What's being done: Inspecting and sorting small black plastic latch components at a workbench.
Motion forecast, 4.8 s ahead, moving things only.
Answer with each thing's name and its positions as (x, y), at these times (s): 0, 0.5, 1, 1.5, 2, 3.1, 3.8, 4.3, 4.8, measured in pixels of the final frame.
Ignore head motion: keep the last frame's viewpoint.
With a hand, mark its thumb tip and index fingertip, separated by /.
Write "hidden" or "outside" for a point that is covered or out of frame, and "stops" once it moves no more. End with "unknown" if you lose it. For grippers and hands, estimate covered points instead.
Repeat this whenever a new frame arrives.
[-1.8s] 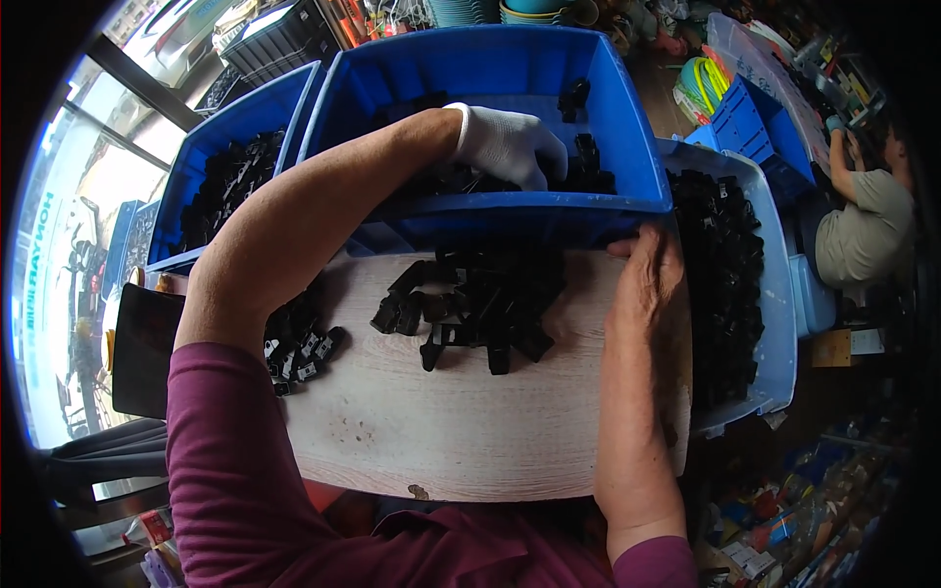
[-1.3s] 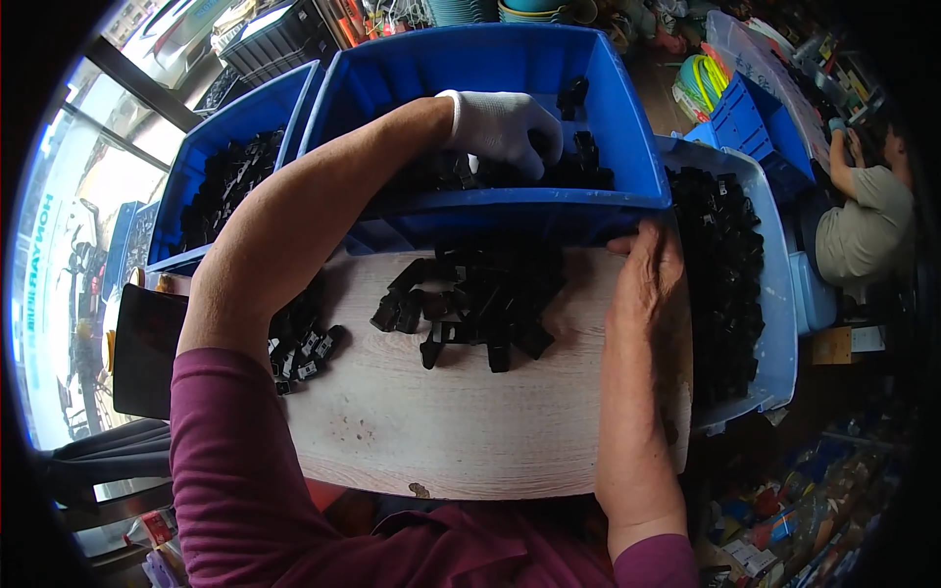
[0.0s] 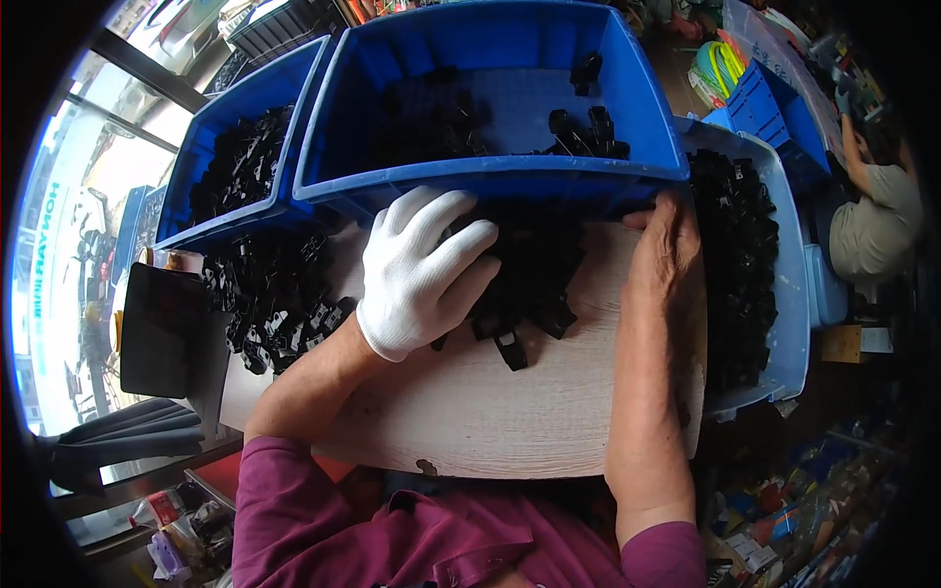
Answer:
handful of black latch parts: hidden hidden hidden (561, 131) (567, 133) (566, 127) (571, 73) (533, 239) hidden
left hand: (478, 259)/(489, 229) (446, 124)/(411, 92) (555, 145)/(512, 130) (566, 167)/(534, 118) (567, 167)/(559, 113) (563, 161)/(575, 135) (578, 90)/(595, 58) (532, 250)/(571, 237) (485, 236)/(516, 214)

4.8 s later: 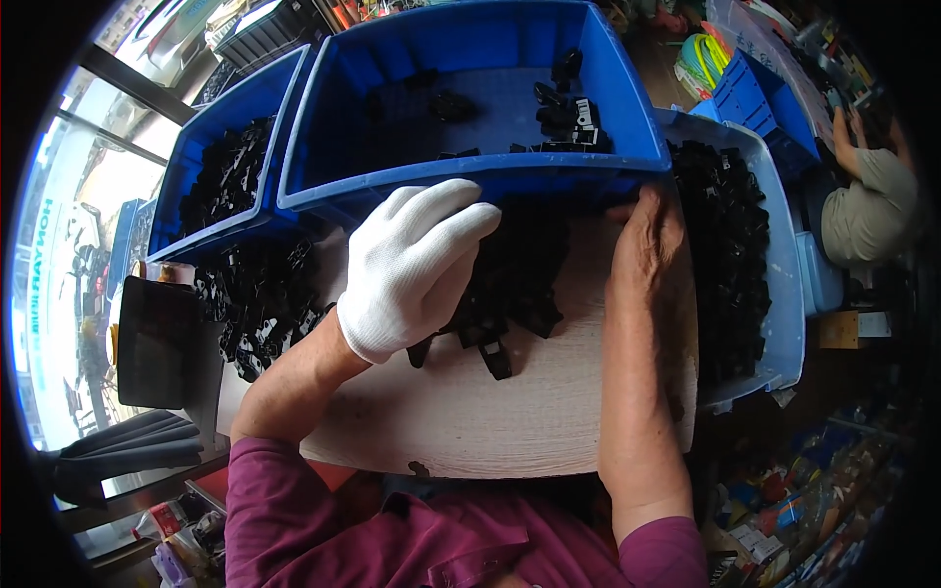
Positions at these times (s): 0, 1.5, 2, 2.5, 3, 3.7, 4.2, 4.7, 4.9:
handful of black latch parts: (568, 125) (575, 119) (554, 119) (562, 123) (565, 135) (560, 128) (556, 91) (496, 239) (482, 236)
left hand: (464, 237)/(492, 213) (598, 141)/(578, 92) (573, 144)/(579, 121) (585, 152)/(593, 126) (585, 164)/(600, 145) (564, 143)/(571, 128) (581, 116)/(594, 79) (496, 264)/(524, 239) (499, 248)/(513, 210)

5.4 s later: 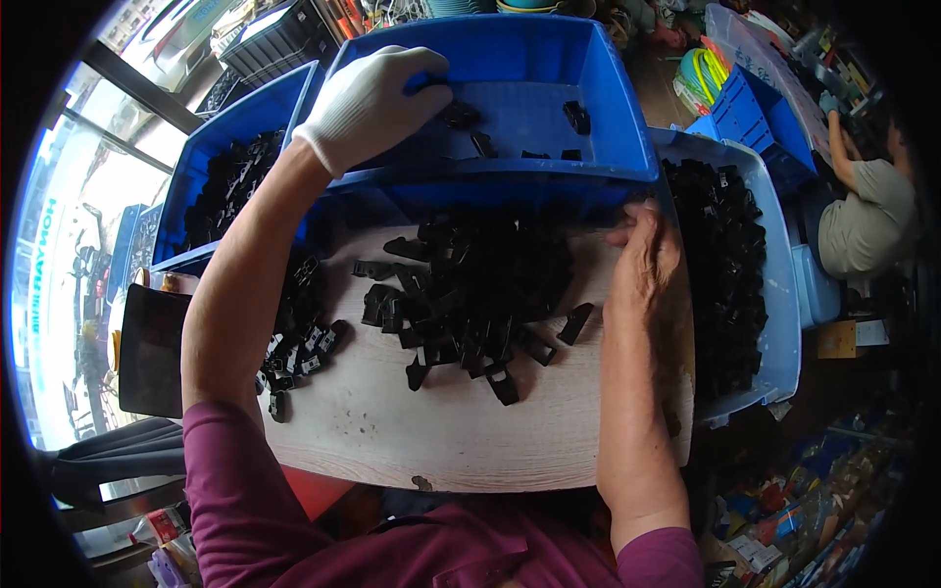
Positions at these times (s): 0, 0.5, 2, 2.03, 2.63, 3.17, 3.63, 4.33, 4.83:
handful of black latch parts: hidden hidden (516, 150) (515, 149) (526, 149) (522, 154) (520, 154) (502, 142) (456, 129)
left hand: (439, 92)/(439, 64) (482, 125)/(471, 106) (538, 163)/(541, 149) (538, 164)/(542, 148) (545, 177)/(558, 152) (545, 175)/(554, 167) (539, 179)/(552, 164) (528, 143)/(544, 129) (499, 125)/(513, 122)

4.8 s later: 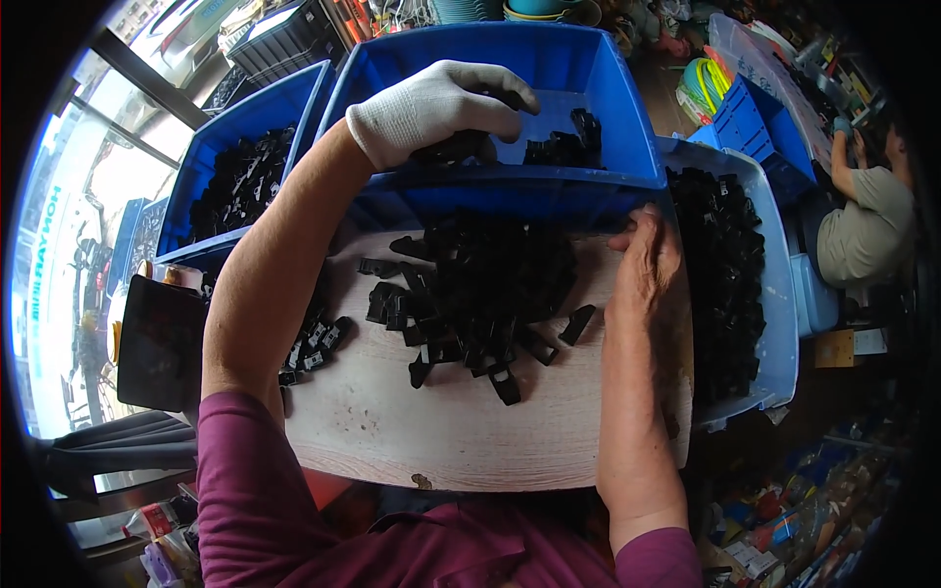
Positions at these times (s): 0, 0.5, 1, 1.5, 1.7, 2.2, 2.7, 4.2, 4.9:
handful of black latch parts: (470, 132) (490, 273) hidden hidden hidden hidden hidden hidden hidden
handful of black latch parts: (562, 147) (562, 147) (562, 147) (575, 140) (587, 142) (588, 157) (586, 158) (594, 152) (492, 126)
left hand: (512, 130)/(526, 128) (514, 276)/(533, 233) (511, 147)/(516, 104) (610, 155)/(573, 128) (614, 176)/(585, 148) (612, 180)/(601, 147) (605, 187)/(596, 161) (591, 179)/(613, 164) (509, 127)/(513, 89)

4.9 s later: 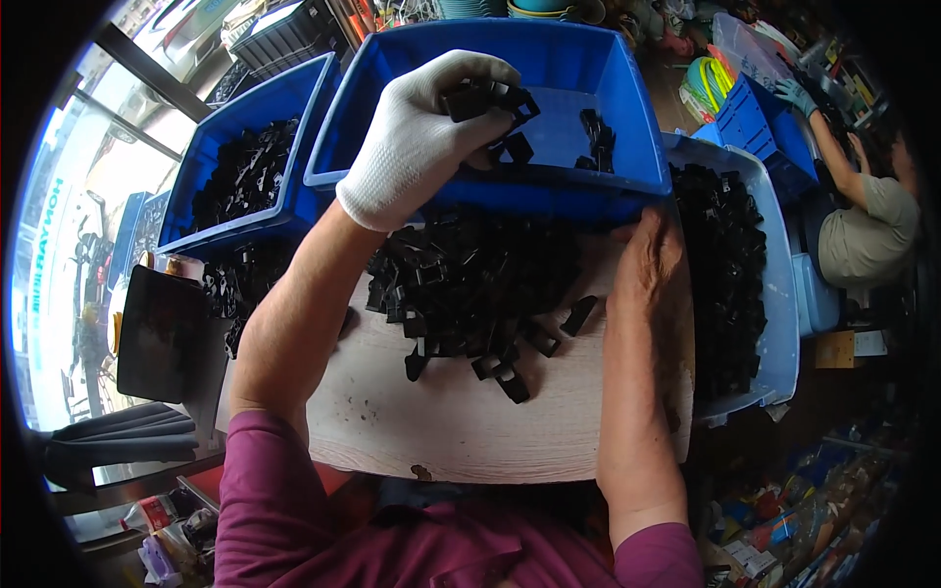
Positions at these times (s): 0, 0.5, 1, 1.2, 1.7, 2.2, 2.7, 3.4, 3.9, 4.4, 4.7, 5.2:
handful of black latch parts: (493, 115) (474, 271) (481, 294) (452, 323) (426, 310) (445, 283) hidden hidden hidden hidden hidden hidden
black plastic latch housing: hidden hidden hidden hidden hidden hidden (439, 281) (474, 313) (483, 338) (475, 336) (463, 366) (422, 384)
black plastic latch lever: hidden (278, 391) (278, 391) (278, 391) (278, 391) (278, 391) (278, 391) (278, 391) (278, 391) (278, 391) (278, 391) (298, 394)
left hand: (509, 116)/(513, 78) (480, 257)/(497, 219) (485, 279)/(487, 225) (455, 304)/(451, 259) (433, 298)/(427, 266) (429, 283)/(418, 244) (442, 287)/(438, 249) (473, 331)/(484, 278) (462, 379)/(492, 312) (472, 339)/(485, 305) (437, 370)/(456, 352) (293, 385)/(279, 367)
right hand: (654, 204)/(633, 203) (655, 201)/(633, 203) (662, 195)/(645, 195) (665, 192)/(649, 196) (667, 191)/(650, 191) (676, 186)/(670, 184) (608, 246)/(615, 221) (455, 338)/(467, 304) (454, 360)/(484, 346) (457, 356)/(482, 348) (443, 377)/(470, 349) (417, 403)/(438, 381)

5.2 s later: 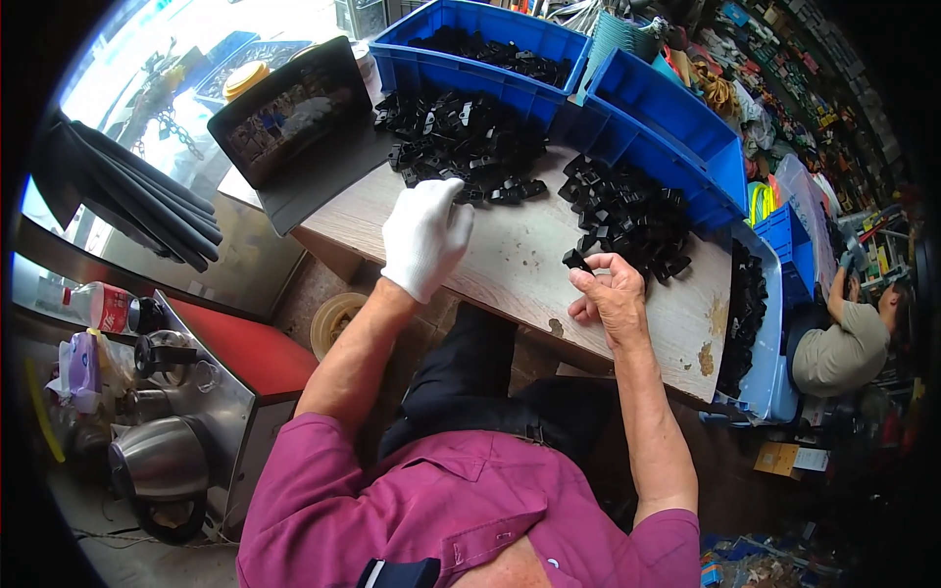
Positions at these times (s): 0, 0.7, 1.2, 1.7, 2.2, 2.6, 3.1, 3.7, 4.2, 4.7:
black plastic latch housing: (576, 262) (567, 266) (570, 269) (574, 277) (570, 271) (664, 290) hidden hidden hidden hidden
black plastic latch lever: (465, 222) (500, 237) (562, 264) hidden hidden hidden hidden hidden hidden hidden
black plastic latch lever: hidden hidden (475, 208) (475, 208) (475, 208) (487, 215) (501, 223) (525, 239) (595, 292) hidden
black plastic latch housing: hidden hidden (640, 286) (640, 286) (640, 286) (640, 286) (640, 286) (645, 282) (607, 294) (609, 297)
left hand: (471, 210)/(468, 189) (487, 236)/(494, 228) (553, 263)/(566, 252) (553, 274)/(578, 267) (548, 273)/(569, 258) (474, 212)/(485, 195) (488, 230)/(511, 199) (519, 249)/(528, 228) (579, 291)/(605, 282) (579, 301)/(607, 290)
right hand: (573, 271)/(582, 268) (561, 273)/(573, 268) (563, 280)/(570, 268) (564, 285)/(568, 272) (559, 281)/(564, 264) (663, 297)/(667, 295) (699, 306)/(702, 310) (632, 292)/(639, 292) (589, 302)/(595, 292) (595, 305)/(600, 293)

